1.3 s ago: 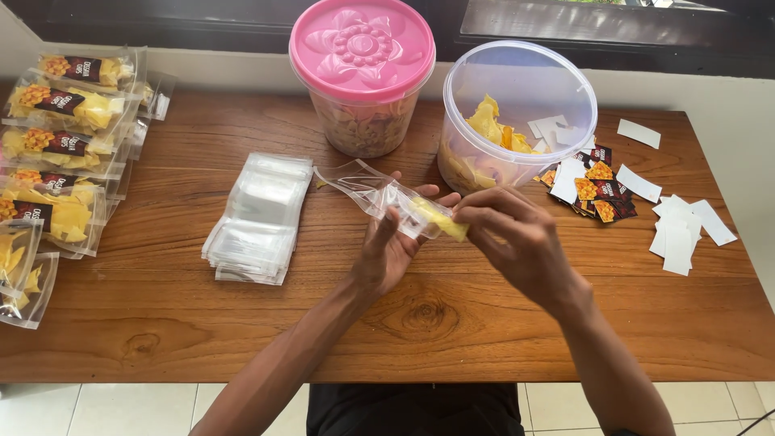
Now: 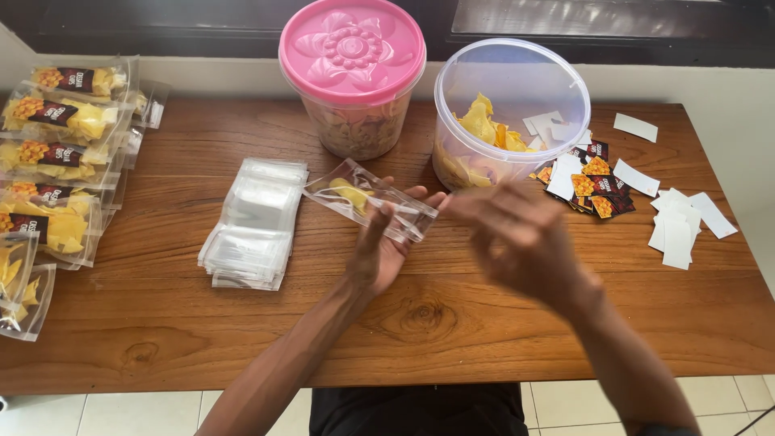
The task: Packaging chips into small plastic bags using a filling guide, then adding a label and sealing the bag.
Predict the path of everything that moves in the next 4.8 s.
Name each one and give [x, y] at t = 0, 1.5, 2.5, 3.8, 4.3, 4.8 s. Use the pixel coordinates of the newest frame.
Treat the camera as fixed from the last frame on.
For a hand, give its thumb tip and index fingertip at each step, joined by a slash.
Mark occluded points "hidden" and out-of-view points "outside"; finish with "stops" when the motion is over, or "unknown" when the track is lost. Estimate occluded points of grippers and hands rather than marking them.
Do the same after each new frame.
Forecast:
yellow chip: hidden hidden [512, 140] [421, 215] [387, 214] [383, 209]
left hand: [388, 211]/[390, 182] [371, 203]/[386, 179] [358, 200]/[389, 179] [377, 221]/[385, 168] [418, 248]/[395, 174] [418, 244]/[407, 182]
right hand: [474, 216]/[440, 204] [534, 105]/[518, 87] [522, 139]/[514, 136] [441, 216]/[433, 220] [433, 242]/[408, 230] [438, 255]/[396, 232]

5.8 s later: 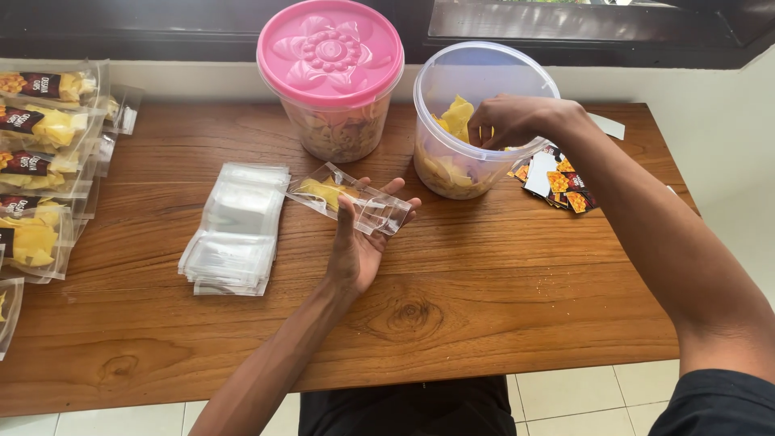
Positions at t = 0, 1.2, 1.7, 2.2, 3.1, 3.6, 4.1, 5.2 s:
small clear plastic bag: [349, 200] [354, 201] [360, 204] [367, 206] [360, 207] [360, 211] [369, 216] [373, 219]
rounded yellow chip: hidden [403, 228] [381, 220] [377, 223] [398, 230] [403, 227] [376, 221] [366, 213]
left hand: [342, 200]/[366, 182] [335, 223]/[377, 175] [362, 276]/[389, 174] [367, 270]/[401, 181] [369, 270]/[384, 174] [370, 257]/[379, 178] [383, 280]/[393, 186] [340, 193]/[407, 194]
right hand: [487, 149]/[482, 152] [423, 237]/[419, 237] [416, 242]/[402, 237] [415, 246]/[390, 237] [420, 248]/[424, 240] [427, 237]/[428, 230] [430, 254]/[395, 239] [395, 280]/[373, 222]

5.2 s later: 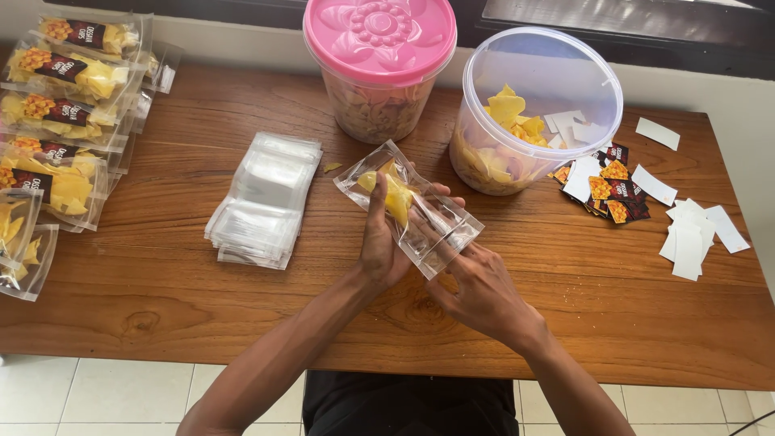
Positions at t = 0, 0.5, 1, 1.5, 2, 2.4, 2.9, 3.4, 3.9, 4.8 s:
small clear plastic bag: [407, 208] [412, 210] [415, 212] [406, 194] [387, 183] [383, 183] [383, 182] [384, 184] [383, 184] [392, 186]
yellow chip: hidden hidden hidden hidden hidden hidden hidden [523, 127] [524, 131] [471, 209]
left hand: [375, 178]/[444, 186] [376, 184]/[454, 195] [403, 194]/[454, 198] [422, 204]/[418, 166] [386, 177]/[393, 160] [382, 176]/[391, 157] [379, 178]/[391, 159] [377, 176]/[393, 162] [373, 176]/[391, 162] [375, 182]/[402, 163]
right hand: [424, 274]/[408, 212] [429, 277]/[416, 240] [430, 254]/[409, 216] [438, 235]/[418, 209] [500, 119]/[500, 132] [470, 163]/[483, 147] [479, 175]/[495, 151] [509, 153]/[510, 150] [517, 149]/[515, 143] [488, 213]/[481, 213]

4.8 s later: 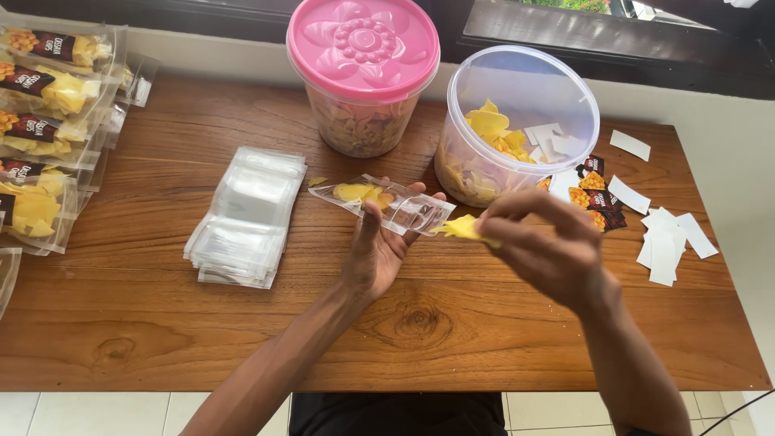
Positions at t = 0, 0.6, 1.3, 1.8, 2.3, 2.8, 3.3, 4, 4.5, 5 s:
small clear plastic bag: [381, 203] [383, 205] [384, 204] [383, 202] [385, 205] [394, 211] [395, 214] [384, 212] stops
yellow chip: [464, 228] [442, 223] [401, 214] [393, 207] [402, 212] [405, 214] [408, 218] [413, 222] [398, 216] [396, 210]
left hand: [365, 201]/[391, 178] [386, 220]/[390, 169] [415, 230]/[406, 175] [425, 234]/[412, 179] [425, 236]/[414, 182] [424, 237]/[421, 191] [391, 220]/[419, 190] [358, 193]/[398, 179] [351, 191]/[398, 179] [368, 189]/[424, 197]
right hand: [480, 231]/[474, 232] [460, 224]/[452, 239] [449, 240]/[411, 229] [440, 249]/[406, 228] [437, 264]/[418, 252] [414, 274]/[412, 252] [416, 272]/[413, 248] [420, 279]/[413, 255] [413, 281]/[405, 244] [423, 254]/[409, 233]

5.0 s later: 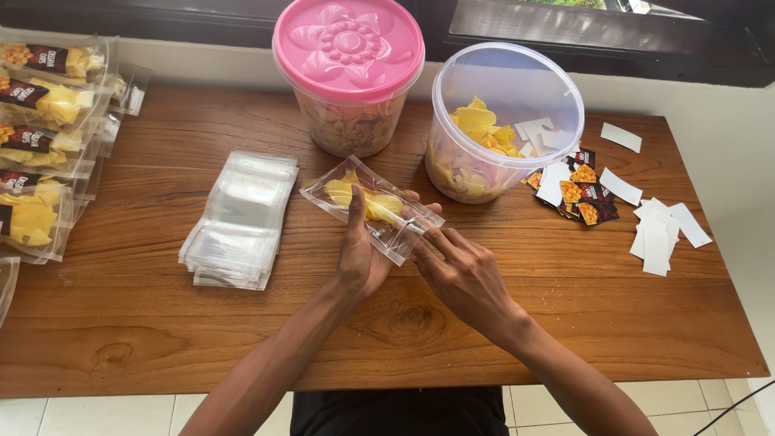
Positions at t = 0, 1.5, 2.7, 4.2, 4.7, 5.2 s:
left hand: [355, 188]/[412, 195] [377, 195]/[404, 188] [339, 181]/[373, 185] [334, 189]/[377, 190] [338, 190]/[386, 194] [340, 189]/[383, 193]
right hand: [409, 250]/[396, 230] [424, 250]/[402, 239] [490, 114]/[479, 115] [456, 196]/[479, 156] [463, 194]/[476, 155] [465, 177]/[474, 151]

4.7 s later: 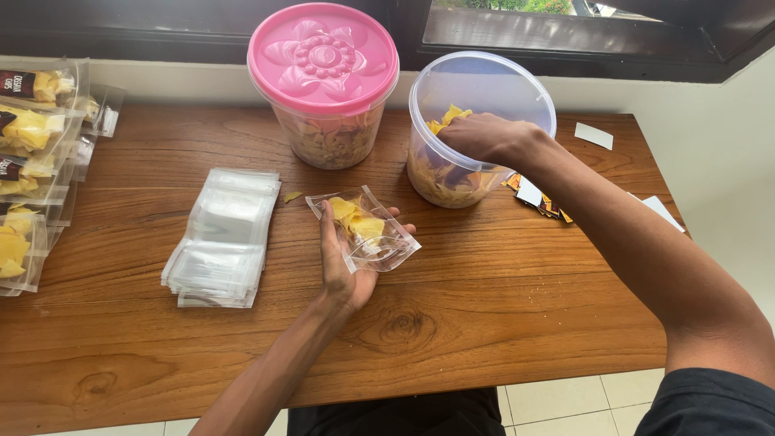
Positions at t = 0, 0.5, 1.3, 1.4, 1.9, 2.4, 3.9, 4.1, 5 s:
folded yellow chip: hidden hidden [460, 122] [463, 113] [389, 253] [376, 245] [356, 237] [361, 236] hidden
left hand: [323, 202]/[370, 203] [324, 201]/[367, 202] [321, 200]/[368, 202] [321, 199]/[371, 206] [319, 201]/[375, 207] [322, 205]/[372, 208] [325, 210]/[395, 205] [331, 208]/[399, 207] [330, 203]/[370, 198]
right hand: [446, 199]/[457, 161] [447, 183]/[454, 157] [462, 125]/[458, 116] [471, 114]/[468, 103] [403, 255]/[390, 248] [399, 255]/[382, 256] [403, 272]/[361, 255] [401, 267]/[363, 253] [458, 161]/[445, 158]

